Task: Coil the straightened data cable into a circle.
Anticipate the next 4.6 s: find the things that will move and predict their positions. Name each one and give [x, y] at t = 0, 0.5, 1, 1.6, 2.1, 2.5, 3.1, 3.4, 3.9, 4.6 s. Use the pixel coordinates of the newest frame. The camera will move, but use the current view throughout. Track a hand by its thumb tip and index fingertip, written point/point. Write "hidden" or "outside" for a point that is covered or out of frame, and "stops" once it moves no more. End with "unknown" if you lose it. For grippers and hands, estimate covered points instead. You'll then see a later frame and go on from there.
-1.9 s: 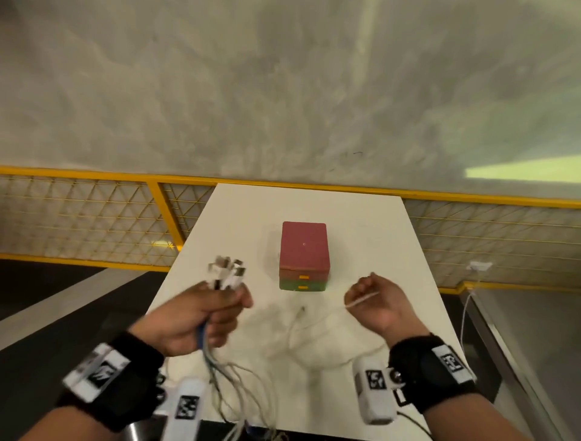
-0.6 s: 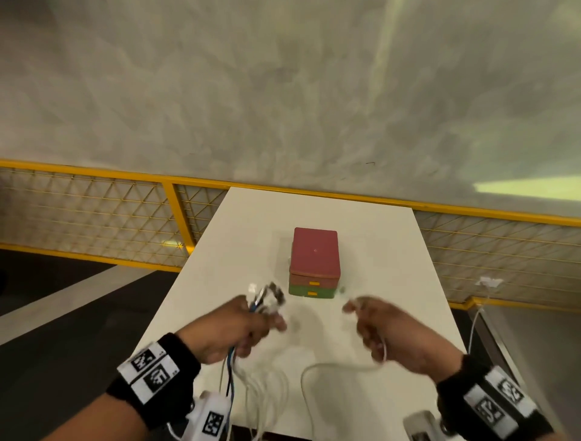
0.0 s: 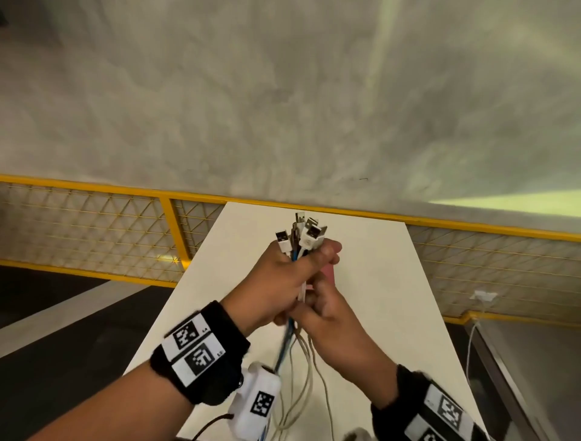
bundle of white and blue data cables: [295, 305] [282, 279] [291, 318] [274, 303] [263, 286] [294, 339] [290, 305] [291, 292] [277, 281] [299, 292]
left hand: [327, 245]/[337, 254] [299, 207]/[338, 229] [321, 309]/[336, 365] [289, 245]/[313, 257] [263, 221]/[285, 210] [315, 360]/[319, 390] [305, 279]/[322, 298] [301, 259]/[321, 260] [280, 233]/[300, 230] [313, 304]/[317, 298]
right hand: [286, 307]/[283, 281] [267, 320]/[271, 321] [304, 323]/[304, 322] [280, 296]/[260, 276] [270, 362]/[270, 365] [296, 346]/[304, 345] [300, 313]/[273, 286] [289, 313]/[286, 264] [280, 369]/[279, 372] [308, 292]/[312, 300]

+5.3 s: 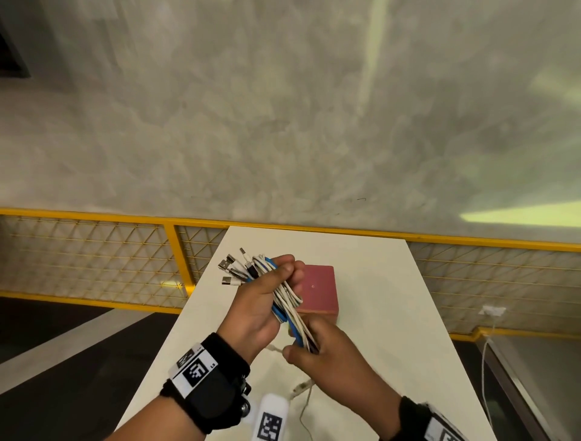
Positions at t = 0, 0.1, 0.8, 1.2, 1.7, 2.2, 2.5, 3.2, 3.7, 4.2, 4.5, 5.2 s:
bundle of white and blue data cables: [280, 296] [282, 298] [315, 316] [315, 346] [321, 333] [320, 331] [321, 316] [324, 321] [317, 321] [300, 281] [301, 303] [306, 337]
left hand: [292, 268]/[294, 259] [287, 262]/[290, 260] [340, 317]/[337, 332] [332, 341]/[338, 353] [326, 329]/[339, 320] [318, 327]/[313, 283] [318, 314]/[321, 299] [336, 297]/[340, 293] [322, 301]/[327, 289] [294, 264]/[303, 262] [300, 288]/[310, 284] [313, 321]/[316, 309]
right hand: [287, 346]/[293, 338] [289, 342]/[290, 337] [315, 311]/[304, 313] [321, 294]/[306, 340] [322, 313]/[315, 295] [311, 326]/[306, 305] [314, 316]/[310, 289] [324, 282]/[321, 269] [312, 266]/[309, 262] [328, 316]/[298, 354] [334, 319]/[327, 309] [325, 309]/[301, 309]

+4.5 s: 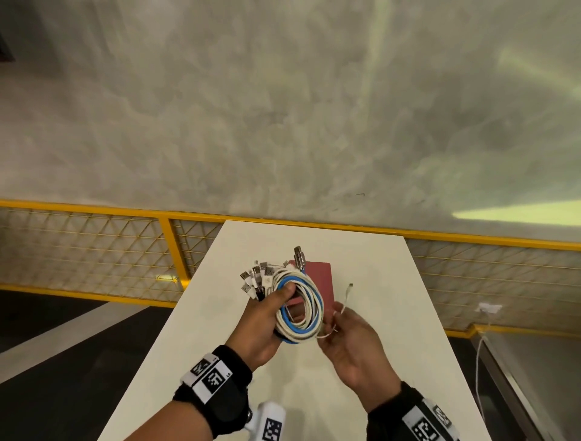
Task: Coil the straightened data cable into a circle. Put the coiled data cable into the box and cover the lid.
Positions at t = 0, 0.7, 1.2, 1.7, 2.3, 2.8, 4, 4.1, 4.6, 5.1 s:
bundle of white and blue data cables: [295, 303] [300, 338] [300, 352] [265, 345] [250, 344] [260, 345] [307, 338] [307, 339] [309, 342] [312, 334]
pink box drawer with yellow handle: [312, 316] [312, 316] [312, 316] [312, 316] [308, 316] [310, 339] stops
left hand: [294, 287]/[305, 284] [307, 322]/[311, 309] [305, 331]/[316, 333] [261, 328]/[278, 327] [245, 328]/[263, 325] [254, 328]/[271, 326] [292, 315]/[296, 306] [289, 318]/[298, 310] [295, 323]/[299, 321] [302, 358]/[307, 337]
right hand: [330, 319]/[322, 309] [320, 310]/[295, 308] [312, 322]/[292, 326] [306, 314]/[299, 323] [305, 321]/[302, 323] [305, 364]/[299, 368] [324, 329]/[325, 342] [323, 328]/[324, 339] [322, 328]/[321, 333] [322, 321]/[316, 316]

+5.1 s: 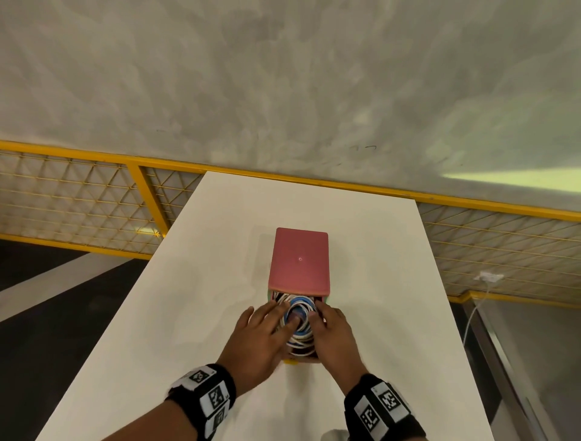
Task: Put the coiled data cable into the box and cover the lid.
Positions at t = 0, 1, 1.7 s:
bundle of white and blue data cables: [299, 325] [299, 308] hidden
pink box drawer with yellow handle: [297, 335] [300, 315] [297, 299]
left hand: [284, 353]/[293, 326] [292, 331]/[264, 274] [282, 297]/[276, 287]
right hand: [313, 311]/[306, 302] [305, 327]/[339, 285] [317, 301]/[318, 290]

